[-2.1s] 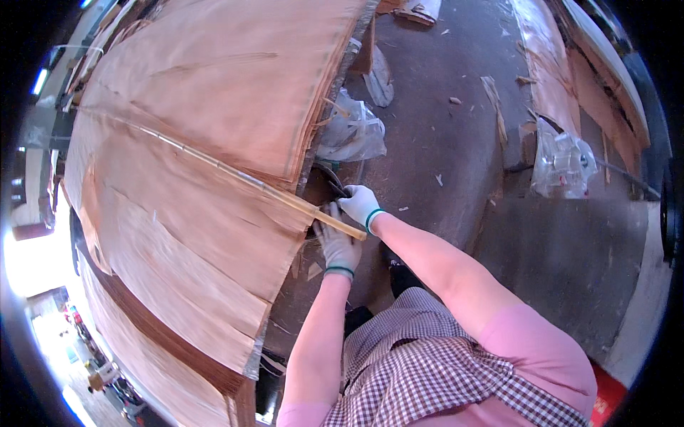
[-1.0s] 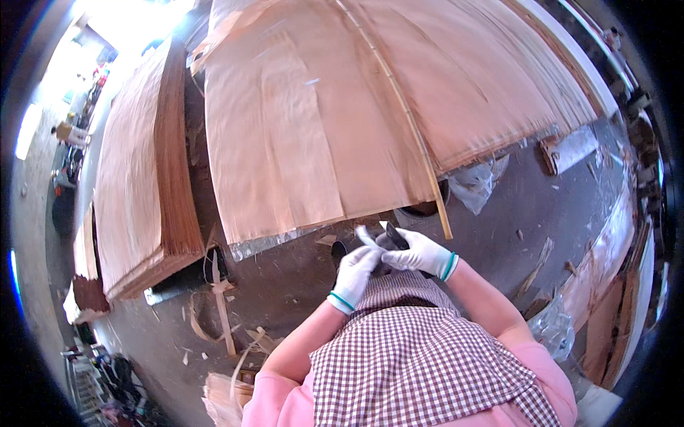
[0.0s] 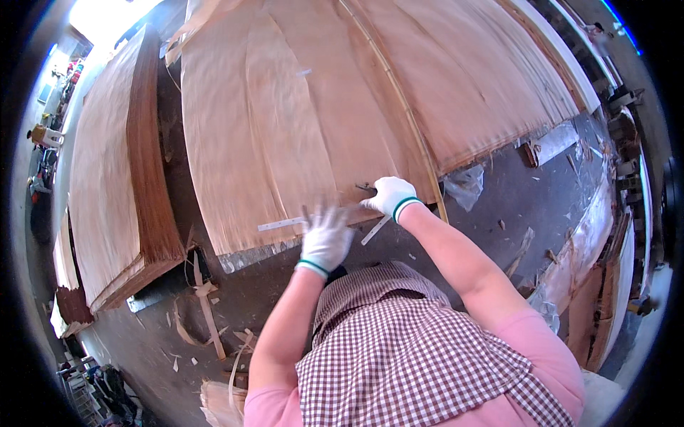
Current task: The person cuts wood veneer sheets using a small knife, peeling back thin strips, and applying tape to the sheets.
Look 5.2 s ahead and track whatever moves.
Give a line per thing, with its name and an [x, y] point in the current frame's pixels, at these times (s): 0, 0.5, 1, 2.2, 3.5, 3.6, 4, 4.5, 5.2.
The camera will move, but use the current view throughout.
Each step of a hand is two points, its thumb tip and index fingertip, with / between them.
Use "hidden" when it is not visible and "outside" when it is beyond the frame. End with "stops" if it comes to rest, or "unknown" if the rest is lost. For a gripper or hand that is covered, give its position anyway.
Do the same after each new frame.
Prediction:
long bamboo stick: [398, 94] [398, 94] [398, 94] [398, 94] [348, 16] [373, 43] [406, 95] [447, 74] [343, 249]
small black knife: [367, 190] [372, 154] [348, 114] [404, 156] [415, 143] [448, 193] [452, 239] [492, 254] [359, 317]
large taped veneer sheet: [294, 101] [294, 101] [294, 101] [294, 101] [294, 101] [294, 101] [294, 101] [288, 84] [263, 57]
white tape strip: [375, 230] [372, 202] [342, 214] [342, 214] [342, 214] [342, 214] [342, 214] hidden hidden
short white tape strip: hidden [342, 161] [337, 121] [326, 147] [326, 147] [326, 147] [326, 147] [326, 147] hidden
left hand: [349, 233]/[346, 208] [351, 216]/[343, 190] [342, 177]/[335, 153] [389, 188]/[388, 157] [254, 127]/[248, 116] [291, 156]/[282, 131] [338, 203]/[323, 170] [392, 185]/[379, 168] [353, 152]/[359, 134]
right hand: [364, 204]/[380, 195] [364, 174]/[363, 177] [347, 119]/[352, 118] [395, 165]/[398, 171] [407, 145]/[418, 145] [438, 196]/[452, 194] [442, 248]/[440, 245] [482, 260]/[481, 261] [350, 325]/[357, 321]

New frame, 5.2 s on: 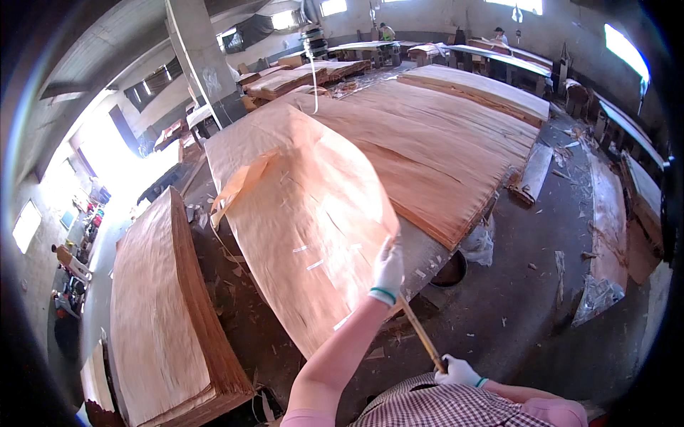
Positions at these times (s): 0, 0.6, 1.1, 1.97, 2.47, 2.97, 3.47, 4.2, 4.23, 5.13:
long bamboo stick: [411, 318] [267, 257] [186, 319] [95, 369] [92, 366] [105, 350] [120, 352] [114, 348] [114, 345] [119, 349]
small black knife: [442, 365] [338, 354] [253, 416] [265, 399] [207, 377] [215, 400] [223, 402] [218, 392] [216, 390] [208, 386]
large taped veneer sheet: [310, 208] [293, 245] [231, 280] [147, 342] [139, 334] [151, 336] [164, 341] stops
left hand: [397, 244]/[396, 235] [312, 302]/[277, 292] [226, 360]/[219, 346] [123, 414]/[118, 405] [113, 403]/[108, 394] [124, 395]/[122, 388] [140, 402]/[141, 400] [133, 393]/[136, 395] [133, 392]/[136, 393] [135, 401]/[136, 400]
right hand: [437, 374]/[442, 371] [330, 365]/[332, 365] [247, 426]/[249, 422] [268, 379]/[261, 384] [203, 372]/[206, 373] [209, 396]/[212, 396] [221, 396]/[222, 399] [213, 388]/[216, 389] [212, 387]/[215, 387] [204, 382]/[208, 382]

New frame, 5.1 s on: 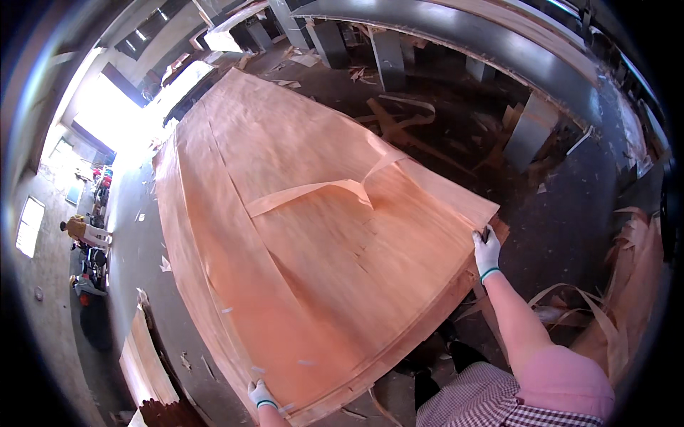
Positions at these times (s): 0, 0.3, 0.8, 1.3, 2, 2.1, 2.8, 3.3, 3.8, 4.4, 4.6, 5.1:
long bamboo stick: [208, 288] [206, 302] [207, 293] [211, 300] [239, 309] [247, 319] [287, 364] [242, 316] [222, 305] [220, 288] [217, 281] [243, 265]
small black knife: [484, 234] [472, 250] [483, 239] [481, 231] [492, 242] [494, 257] [346, 399] [334, 404] [315, 410] [317, 387] [349, 398] [379, 200]
large taped veneer sheet: [315, 230] [310, 232] [331, 236] [334, 243] [348, 270] [346, 269] [282, 288] [271, 289] [302, 249] stops
curled veneer strip: [344, 186] [344, 186] [344, 186] [344, 186] [344, 186] [344, 186] [344, 186] [344, 186] [344, 186] [344, 186] [344, 186] [329, 184]
left hand: [260, 379]/[258, 377] [247, 384]/[243, 381] [255, 387]/[253, 381] [263, 385]/[258, 379] [291, 376]/[270, 370] [331, 366]/[300, 359] [234, 418]/[232, 411] outside outside [320, 409]/[325, 403] [321, 373]/[328, 366] [354, 353]/[350, 350]
right hand: [475, 233]/[478, 231] [467, 249]/[472, 243] [475, 241]/[477, 243] [475, 235]/[476, 235] [488, 231]/[490, 236] [492, 242]/[493, 245] [345, 406]/[354, 406] [333, 409]/[340, 402] [314, 413]/[318, 407] [314, 395]/[317, 388] [342, 403]/[349, 393] [376, 213]/[374, 205]

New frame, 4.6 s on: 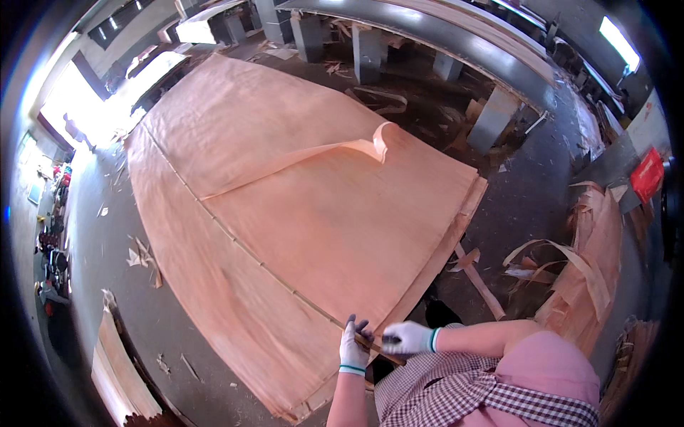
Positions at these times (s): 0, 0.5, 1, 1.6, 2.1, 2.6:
long bamboo stick: [230, 235] [246, 228] [264, 249] [277, 170] [461, 83] [526, 66]
small black knife: [389, 339] [380, 163] [483, 225] [551, 210] [584, 201] [579, 135]
curled veneer strip: [347, 146] [343, 144] [417, 229] [549, 312] [583, 231] hidden
left hand: [349, 325]/[353, 318] [368, 307]/[363, 307] [359, 303]/[359, 305] [407, 249]/[410, 260] [534, 122]/[532, 121] [565, 116]/[565, 120]
right hand: [384, 345]/[386, 336] [379, 173]/[375, 168] [490, 230]/[481, 217] [542, 377]/[539, 382] [579, 198]/[577, 199] [580, 136]/[576, 137]

